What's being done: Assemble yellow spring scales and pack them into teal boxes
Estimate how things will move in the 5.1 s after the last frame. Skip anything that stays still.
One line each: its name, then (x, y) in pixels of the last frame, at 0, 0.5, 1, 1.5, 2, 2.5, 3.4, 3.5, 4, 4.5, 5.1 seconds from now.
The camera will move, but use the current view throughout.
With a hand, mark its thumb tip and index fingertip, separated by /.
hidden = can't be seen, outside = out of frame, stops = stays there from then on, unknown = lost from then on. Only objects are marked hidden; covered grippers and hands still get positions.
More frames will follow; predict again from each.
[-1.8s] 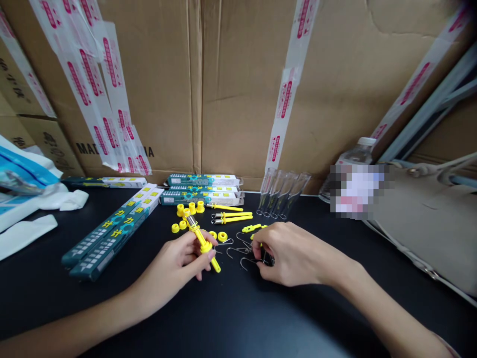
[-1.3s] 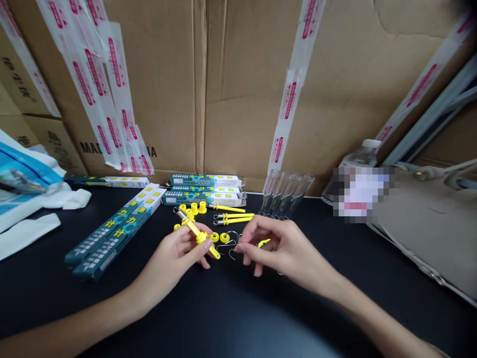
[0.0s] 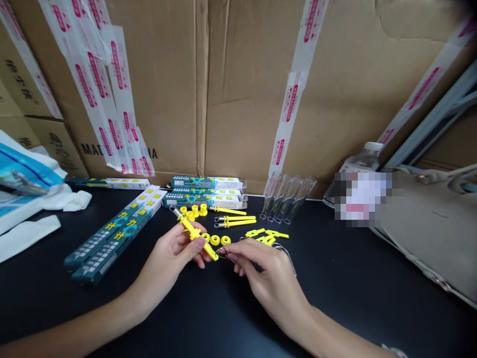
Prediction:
yellow spring scale rod with collar: (196, 235) (194, 236) (202, 244) (203, 244) (204, 245) (204, 246) (204, 249) stops
metal wire hook: (224, 256) (221, 259) (216, 268) (213, 272) (215, 272) (214, 274) (212, 275) (212, 276) (213, 274) (213, 275) (210, 279)
left hand: (210, 236)/(205, 234) (210, 232)/(205, 233) (219, 245)/(212, 242) (219, 245)/(213, 244) (222, 246)/(215, 249) (223, 249)/(214, 250) (222, 249)/(213, 252) (223, 249)/(212, 252) (223, 249)/(211, 253) (223, 248)/(212, 253) (218, 246)/(213, 251)
right hand: (233, 255)/(220, 257) (223, 267)/(218, 271) (228, 268)/(216, 267) (224, 276)/(221, 276) (223, 278)/(226, 280) (225, 278)/(229, 283) (223, 279)/(230, 291) (223, 279)/(230, 292) (224, 279)/(230, 289) (222, 279)/(232, 293) (220, 280)/(223, 288)

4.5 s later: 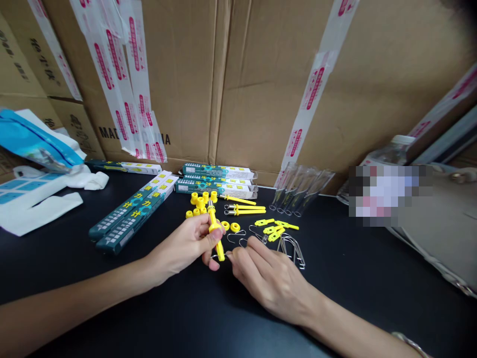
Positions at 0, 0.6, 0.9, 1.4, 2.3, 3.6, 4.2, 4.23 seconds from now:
right hand: (234, 258)/(242, 272) (231, 259)/(233, 267) (226, 257)/(224, 264) (227, 259)/(224, 260) (234, 253)/(233, 257) (238, 254)/(238, 265) (232, 254)/(227, 240) (228, 258)/(227, 238)

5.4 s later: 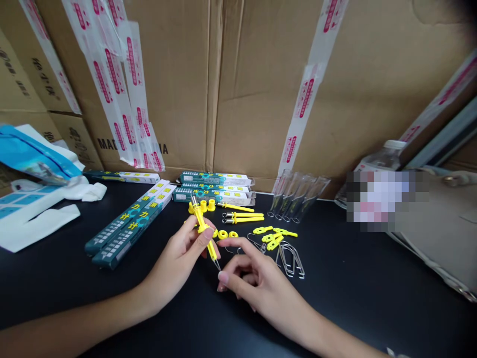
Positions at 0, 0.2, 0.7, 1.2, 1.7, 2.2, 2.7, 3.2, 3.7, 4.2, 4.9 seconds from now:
yellow spring scale rod with collar: (205, 232) (207, 232) (199, 237) (199, 240) (196, 263) (193, 256) (200, 275) (201, 276) (199, 274) (202, 264) (203, 266)
metal wire hook: (220, 272) (218, 276) (203, 267) (206, 270) (191, 318) (180, 313) (186, 328) (175, 332) (173, 325) (179, 319) (186, 315)
flat yellow plastic tab: (262, 230) (262, 230) (262, 230) (262, 230) (262, 230) (262, 230) (262, 230) (262, 230) (237, 240) (242, 248) (238, 246)
left hand: (217, 227)/(215, 232) (218, 228)/(218, 232) (216, 227)/(216, 235) (208, 220)/(213, 235) (220, 230)/(222, 235) (210, 222)/(222, 232) (235, 246)/(220, 255) (237, 257)/(231, 256) (229, 242)/(230, 246) (232, 252)/(222, 248) (232, 249)/(225, 243)
right hand: (217, 271)/(217, 248) (217, 272)/(215, 253) (219, 273)/(212, 253) (221, 277)/(214, 257) (218, 286)/(206, 286) (223, 260)/(215, 265) (274, 220)/(266, 225) (266, 227)/(263, 230) (243, 246)/(234, 241) (242, 250)/(243, 261) (240, 253)/(230, 242)

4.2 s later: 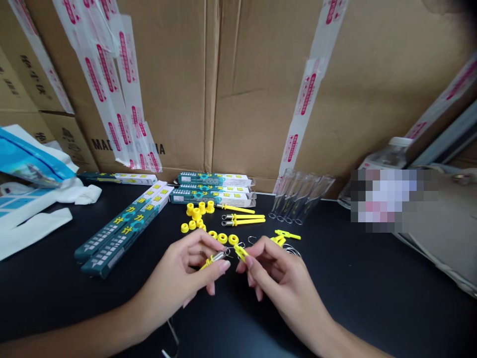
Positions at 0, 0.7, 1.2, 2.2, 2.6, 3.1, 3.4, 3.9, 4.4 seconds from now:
yellow spring scale rod with collar: (200, 272) (200, 275) (200, 275) (197, 267) stops
metal wire hook: (173, 336) (181, 332) (179, 334) (174, 322) (172, 318) (173, 322) (172, 322) (172, 319) (171, 317)
flat yellow plastic tab: (242, 255) (239, 252) (236, 256) (237, 263) (234, 263) (233, 265) (232, 268) (232, 269) (232, 257)
left hand: (232, 259)/(221, 254) (232, 256)/(224, 249) (230, 256)/(222, 250) (222, 253)/(224, 248) stops
right hand: (243, 257)/(243, 269) (240, 260)/(229, 247) (235, 264)/(222, 250) (237, 262)/(222, 249) (239, 267)/(220, 254) (240, 267)/(221, 248) (241, 270)/(222, 249) (240, 271)/(221, 251) (239, 261)/(225, 248)

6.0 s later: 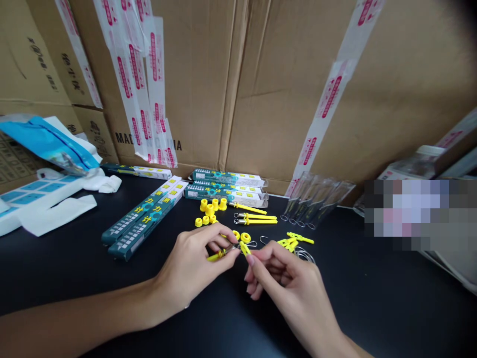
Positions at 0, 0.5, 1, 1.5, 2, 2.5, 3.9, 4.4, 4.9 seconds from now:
flat yellow plastic tab: (246, 251) (250, 257) (250, 257) (248, 252) (244, 254) (242, 255) (237, 259) (239, 246) (247, 247)
left hand: (234, 249)/(235, 245) (235, 249)/(239, 246) (233, 250)/(236, 248) (234, 251)/(233, 250) (232, 253)/(232, 252) (231, 254)/(232, 252) (227, 254)/(231, 245) (235, 245)/(235, 239) (231, 241)/(231, 259)
right hand: (247, 257)/(253, 272) (248, 248)/(236, 250) (251, 250)/(241, 262) (246, 255)/(254, 275) (243, 259)/(251, 278) (239, 263)/(249, 282) (233, 259)/(243, 276) (239, 254)/(246, 265) (251, 242)/(249, 259)

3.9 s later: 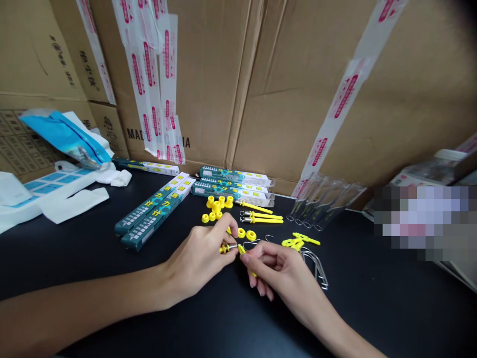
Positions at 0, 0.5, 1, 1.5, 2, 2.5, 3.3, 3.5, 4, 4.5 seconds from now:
flat yellow plastic tab: (244, 254) (246, 242) (254, 243) (250, 246) (249, 246) (251, 250) (259, 246) (264, 241) (265, 248) (272, 240)
left hand: (233, 249)/(237, 241) (241, 241)/(241, 235) (238, 236)/(237, 254) (240, 239)/(237, 259) (239, 238)/(230, 262) (239, 239)/(230, 262) (241, 235)/(231, 260) (245, 241)/(241, 256) (250, 258)/(252, 258) (256, 254)/(251, 274)
right hand: (240, 253)/(249, 271) (246, 249)/(252, 260) (259, 238)/(255, 255) (250, 251)/(248, 253) (249, 254)/(257, 268) (245, 263)/(247, 260) (253, 245)/(254, 249) (258, 240)/(256, 242) (266, 252)/(258, 242) (268, 239)/(270, 230)

